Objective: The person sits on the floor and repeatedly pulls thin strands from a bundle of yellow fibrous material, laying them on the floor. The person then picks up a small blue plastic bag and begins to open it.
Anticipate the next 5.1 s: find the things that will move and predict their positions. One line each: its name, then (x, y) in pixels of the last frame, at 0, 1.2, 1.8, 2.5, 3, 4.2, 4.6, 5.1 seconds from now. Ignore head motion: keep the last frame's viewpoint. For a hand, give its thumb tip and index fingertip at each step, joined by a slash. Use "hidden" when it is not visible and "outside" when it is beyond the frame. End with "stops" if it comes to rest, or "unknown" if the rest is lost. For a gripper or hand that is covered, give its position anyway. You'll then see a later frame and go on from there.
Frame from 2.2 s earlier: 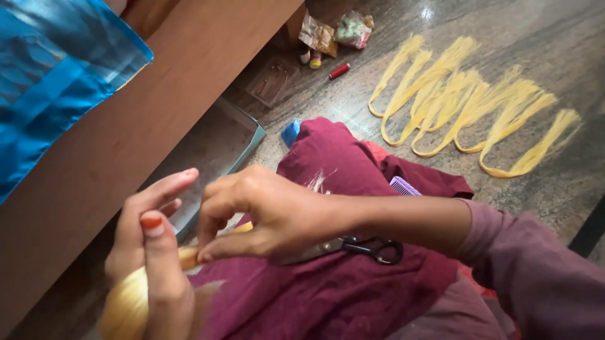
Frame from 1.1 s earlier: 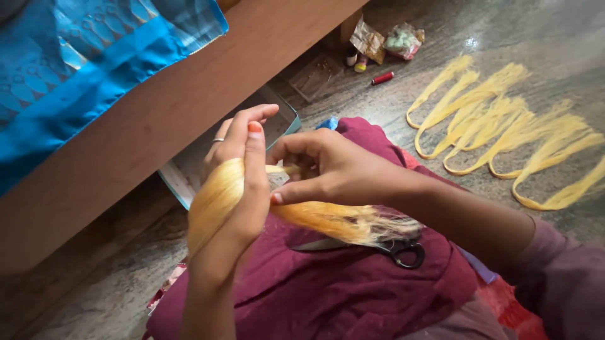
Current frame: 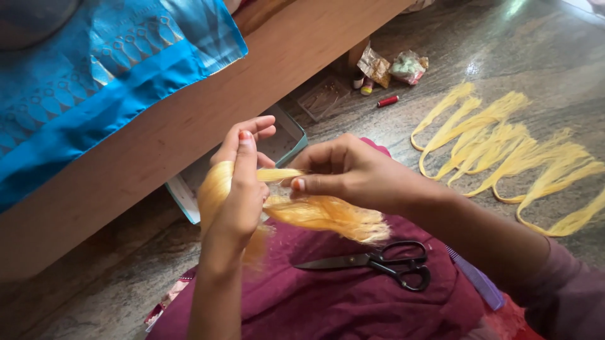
yellow fiber bundle: (265, 184) (264, 195) (243, 227) (221, 227) (218, 227) (238, 236) (275, 244) (249, 234)
left hand: (244, 131)/(274, 122) (231, 145)/(261, 136) (221, 167)/(243, 149) (187, 163)/(191, 140) (224, 163)/(232, 145) (227, 177)/(229, 153) (276, 191)/(278, 168) (245, 179)/(256, 167)
right hand: (295, 191)/(283, 188) (296, 210)/(292, 204) (393, 311)/(353, 299) (401, 227)/(410, 221) (281, 210)/(273, 221) (413, 206)/(410, 212) (314, 212)/(301, 201) (300, 233)/(290, 239)

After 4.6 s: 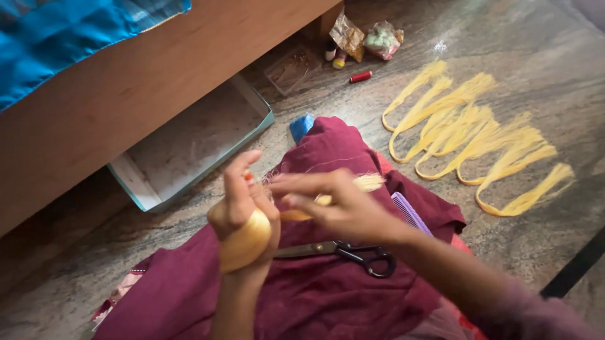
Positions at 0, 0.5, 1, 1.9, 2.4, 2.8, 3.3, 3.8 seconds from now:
yellow fiber bundle: (246, 238) (215, 227) (213, 229) (234, 245) (224, 265) (241, 290) (237, 229) (308, 280)
left hand: (247, 177)/(249, 151) (209, 163)/(224, 148) (208, 165)/(228, 152) (256, 167)/(269, 140) (67, 311)/(80, 300) unknown
right hand: (292, 201)/(277, 189) (275, 224)/(264, 230) (274, 234)/(274, 242) (289, 231)/(256, 165) (306, 248)/(320, 248) (297, 248)/(306, 251) (317, 215)/(316, 213) (283, 243)/(275, 227)

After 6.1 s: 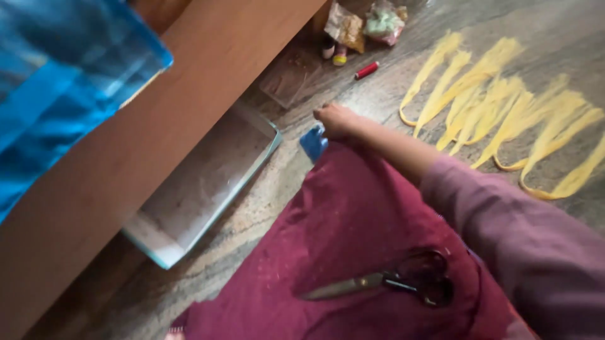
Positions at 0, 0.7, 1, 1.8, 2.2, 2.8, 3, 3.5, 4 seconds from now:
right hand: (324, 135)/(317, 121) (311, 72)/(310, 70) (287, 70)/(283, 61) (294, 66)/(292, 61) (284, 74)/(280, 69) (276, 79)/(271, 75) (279, 81)/(275, 75) (279, 66)/(275, 61) (292, 171)/(287, 170)

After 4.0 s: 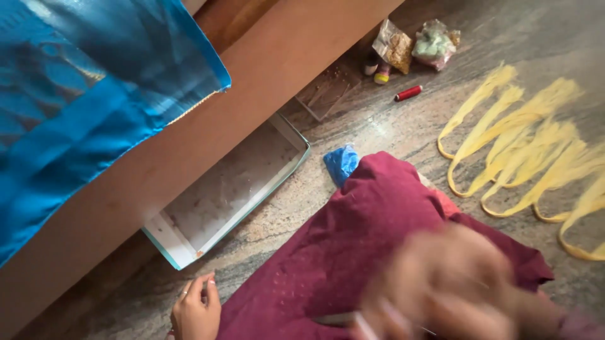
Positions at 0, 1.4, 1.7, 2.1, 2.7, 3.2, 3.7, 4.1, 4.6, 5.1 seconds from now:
small blue plastic bag: (341, 163) (341, 163) (341, 163) (341, 163) (341, 163) (341, 163) (322, 158) (341, 302) outside outside
left hand: (210, 280)/(211, 275) (190, 298)/(191, 293) (192, 298)/(192, 293) (199, 294)/(199, 289) (208, 288)/(208, 284) (212, 290)/(210, 285) (231, 277)/(232, 270) (332, 294)/(333, 273) outside/(311, 323) outside/(304, 337)
right hand: (371, 281)/(365, 277) outside outside (331, 258)/(327, 254) (344, 102)/(336, 100) (342, 117)/(337, 116) (336, 156)/(336, 149) (353, 274)/(353, 257) outside (351, 338)/(346, 333)

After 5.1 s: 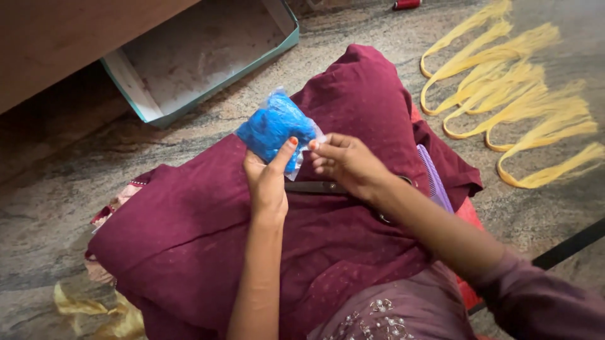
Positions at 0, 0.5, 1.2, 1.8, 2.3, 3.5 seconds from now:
small blue plastic bag: (277, 132) (275, 131) (278, 131) (274, 134) (280, 139) (294, 137)
right hand: (315, 147)/(313, 146) (305, 147)/(304, 148) (307, 152)/(305, 149) (302, 156)/(298, 156) (303, 157)/(296, 159) (323, 166)/(326, 179)

